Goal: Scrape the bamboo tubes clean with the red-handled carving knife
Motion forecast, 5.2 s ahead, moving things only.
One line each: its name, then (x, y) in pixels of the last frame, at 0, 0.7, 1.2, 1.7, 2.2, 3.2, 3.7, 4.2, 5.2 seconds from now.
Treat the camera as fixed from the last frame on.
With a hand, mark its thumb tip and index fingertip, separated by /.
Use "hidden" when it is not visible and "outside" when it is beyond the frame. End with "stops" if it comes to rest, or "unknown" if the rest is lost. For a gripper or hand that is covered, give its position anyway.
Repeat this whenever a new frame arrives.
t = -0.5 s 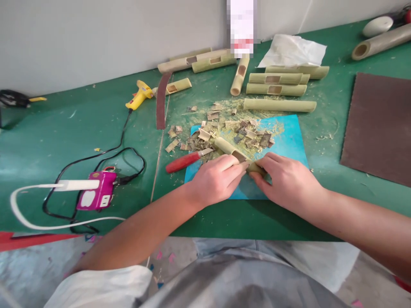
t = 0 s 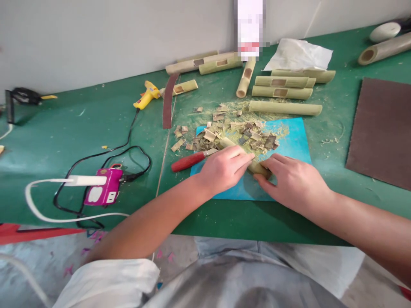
green bamboo tube with cut slot: (245, 159) (249, 154) (249, 155) (248, 155) (233, 158) (270, 115) (298, 82) (301, 99) (259, 159)
small dark brown sandpaper strip: hidden (241, 151) (237, 150) (233, 147) (226, 148) (225, 146) (226, 147) (227, 147) (230, 151)
left hand: (250, 162)/(254, 157) (239, 153)/(245, 147) (233, 152)/(240, 147) (227, 151)/(234, 146) (222, 149)/(229, 144) (220, 150)/(228, 145) (221, 150)/(229, 146) (223, 150)/(229, 147) (232, 150)/(237, 142)
right hand: (260, 174)/(269, 176) (268, 160)/(268, 158) (283, 146)/(270, 135) (263, 168)/(250, 175) (249, 179)/(242, 187) (261, 122)/(261, 121) (292, 97)/(312, 81) (297, 105)/(315, 92) (258, 164)/(253, 156)

